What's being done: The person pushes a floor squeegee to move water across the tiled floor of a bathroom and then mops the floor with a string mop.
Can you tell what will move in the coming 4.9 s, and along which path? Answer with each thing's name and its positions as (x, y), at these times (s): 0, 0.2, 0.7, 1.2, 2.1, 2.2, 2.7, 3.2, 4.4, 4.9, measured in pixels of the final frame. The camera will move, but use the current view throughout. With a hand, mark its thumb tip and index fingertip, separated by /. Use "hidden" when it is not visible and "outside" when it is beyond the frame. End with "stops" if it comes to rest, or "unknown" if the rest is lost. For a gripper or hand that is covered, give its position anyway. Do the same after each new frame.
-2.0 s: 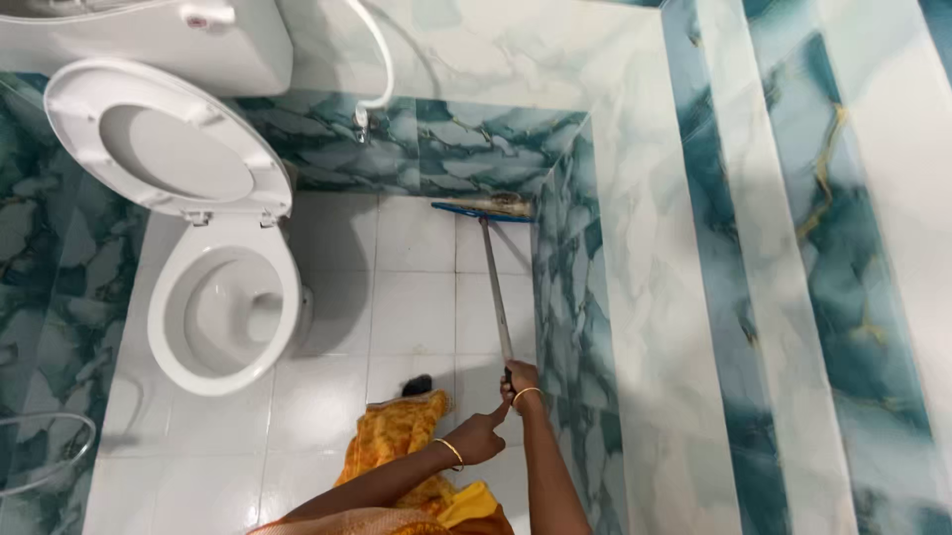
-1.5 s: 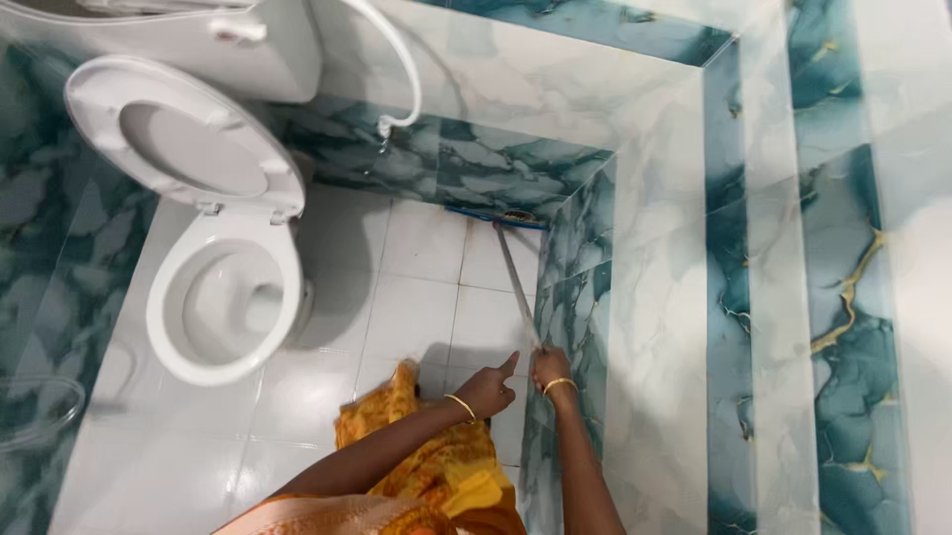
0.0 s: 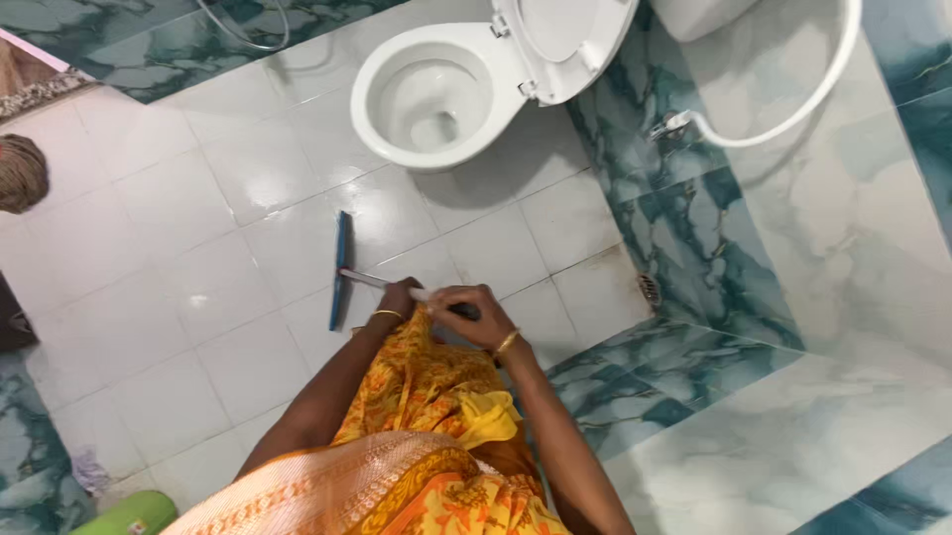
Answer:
blue floor squeegee with grey handle: (345, 272) (450, 288) (622, 355) (601, 206) (640, 259) (634, 271) (677, 266) (668, 327) (670, 307) (579, 322)
left hand: (415, 291)/(420, 283) (523, 314)/(525, 313) (652, 407)/(657, 404) (619, 323)/(637, 306) (566, 395)/(575, 398) (540, 395)/(546, 393) (549, 354)/(593, 353) (497, 394)/(543, 383) (421, 248)/(446, 219) (387, 305)/(413, 279)
right hand: (430, 312)/(433, 312) (563, 352)/(558, 342) (735, 518)/(727, 509) (707, 397)/(696, 386) (578, 494)/(579, 464) (516, 474)/(528, 451) (569, 392)/(561, 394) (546, 437)/(536, 440) (560, 414)/(561, 409) (459, 463)/(454, 461)

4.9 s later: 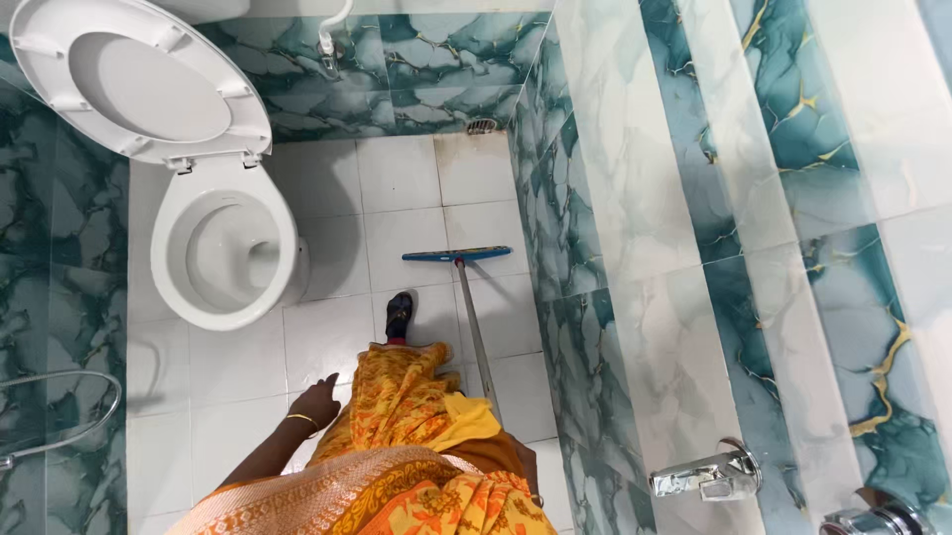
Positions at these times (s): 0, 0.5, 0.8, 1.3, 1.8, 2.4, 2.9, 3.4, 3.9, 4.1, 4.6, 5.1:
blue floor squeegee with grey handle: (460, 262) (471, 190) (475, 158) (475, 198) (419, 293) outside outside outside outside outside outside (350, 527)
left hand: (339, 400)/(338, 366) (301, 373)/(292, 343) (273, 357)/(263, 331) (315, 360)/(309, 333) outside (426, 491)/(388, 487) outside (288, 531)/(302, 530) outside outside outside (378, 431)/(379, 427)
right hand: (500, 430)/(498, 433) (503, 327)/(499, 335) (521, 260)/(518, 271) (530, 276)/(523, 271) (517, 300)/(527, 317) (417, 518)/(438, 513) outside outside outside outside outside (319, 520)/(324, 512)

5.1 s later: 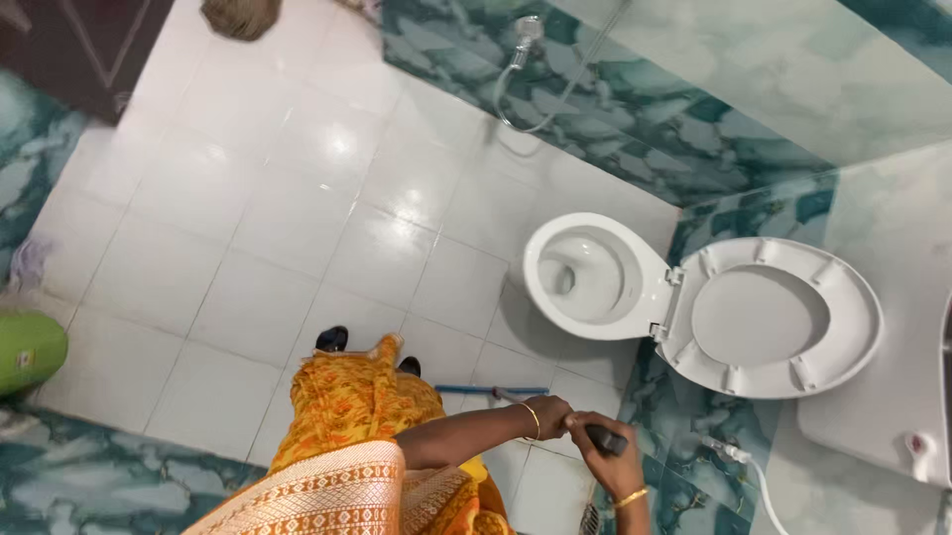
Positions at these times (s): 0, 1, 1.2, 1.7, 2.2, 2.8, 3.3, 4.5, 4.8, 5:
blue floor squeegee with grey handle: (495, 392) (634, 262) (652, 224) (680, 233) (797, 289) (723, 250) (651, 270) (649, 401) (604, 432) (594, 422)
left hand: (565, 432)/(564, 430) (630, 337)/(623, 334) (624, 307)/(624, 298) (654, 352)/(650, 348) (689, 340)/(683, 336) (588, 311)/(593, 313) (524, 363)/(530, 359) (487, 360)/(497, 389) (407, 398)/(411, 417) (399, 371)/(399, 388)
right hand: (571, 423)/(570, 421) (659, 343)/(659, 342) (651, 302)/(651, 305) (697, 344)/(701, 347) (748, 323)/(748, 324) (681, 329)/(672, 332) (594, 377)/(588, 387) (508, 389)/(501, 380) (424, 421)/(429, 405) (423, 395)/(420, 389)

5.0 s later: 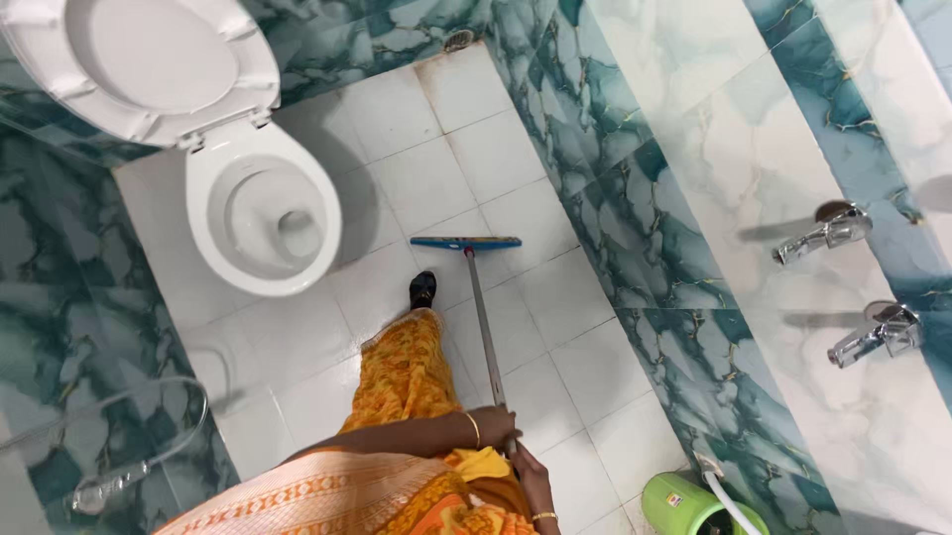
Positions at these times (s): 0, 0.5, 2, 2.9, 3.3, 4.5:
blue floor squeegee with grey handle: (469, 250) (457, 124) (415, 62) (464, 33) (457, 134) (462, 34)
left hand: (502, 451)/(516, 437) (495, 293)/(501, 287) (510, 181)/(512, 173) (522, 200)/(524, 197) (504, 305)/(503, 303) (476, 215)/(489, 179)
right hand: (512, 436)/(508, 428) (500, 271)/(497, 283) (558, 165)/(556, 167) (545, 198)/(547, 200) (524, 339)/(527, 337) (543, 165)/(543, 168)

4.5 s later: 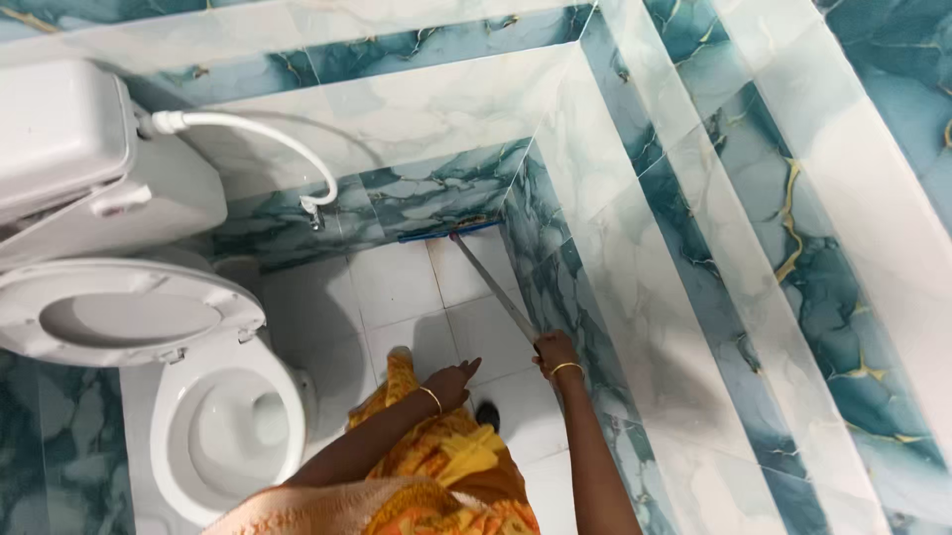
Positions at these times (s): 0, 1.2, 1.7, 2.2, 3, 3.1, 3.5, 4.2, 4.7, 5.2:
blue floor squeegee with grey handle: (454, 235) (503, 454) (527, 475) (565, 434) (481, 465) (481, 465) hidden hidden hidden hidden
left hand: (467, 394)/(482, 352) (458, 483)/(462, 453) (568, 414)/(559, 370) (592, 366)/(568, 317) outside outside outside outside outside outside
right hand: (540, 342)/(540, 342) (570, 344)/(568, 346) (555, 316)/(557, 316) (563, 285)/(572, 254) (492, 447)/(498, 448) (486, 470)/(493, 471) (436, 532)/(444, 529) outside outside outside

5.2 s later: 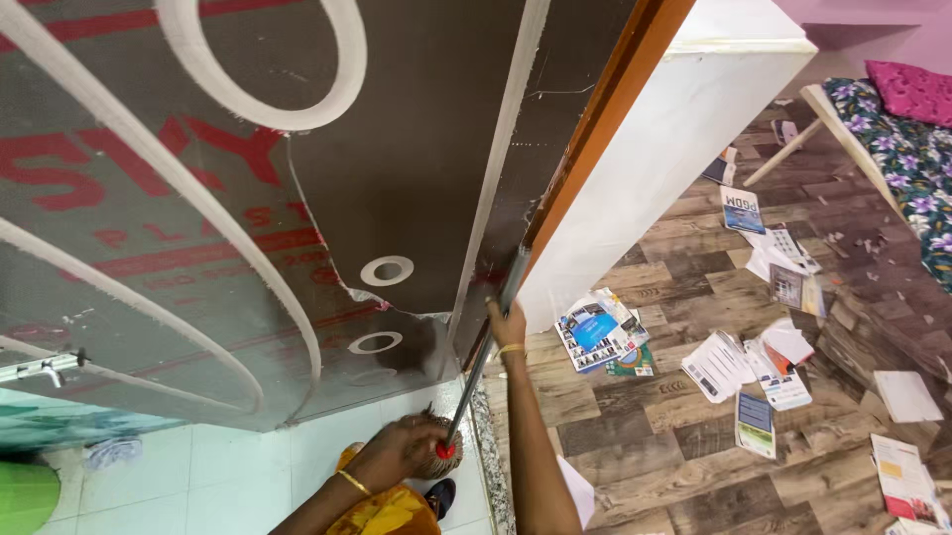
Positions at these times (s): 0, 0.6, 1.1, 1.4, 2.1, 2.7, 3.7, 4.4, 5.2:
string mop with red cap: (446, 447) (460, 363) (468, 374) (474, 411) (458, 437) (396, 275) (520, 487) (466, 454) (329, 393)
left hand: (432, 444)/(442, 428) (381, 343)/(377, 373) (345, 366)/(327, 379) (365, 363)/(353, 375) (324, 469)/(311, 457) (246, 398)/(219, 400) (423, 446)/(429, 439) outside outside
right hand: (490, 305)/(496, 298) (407, 363)/(407, 354) (397, 365)/(402, 365) (402, 375)/(409, 375) (389, 436)/(399, 434) (350, 325)/(346, 326) (457, 433)/(464, 436) (393, 484)/(393, 474) (231, 468)/(227, 470)

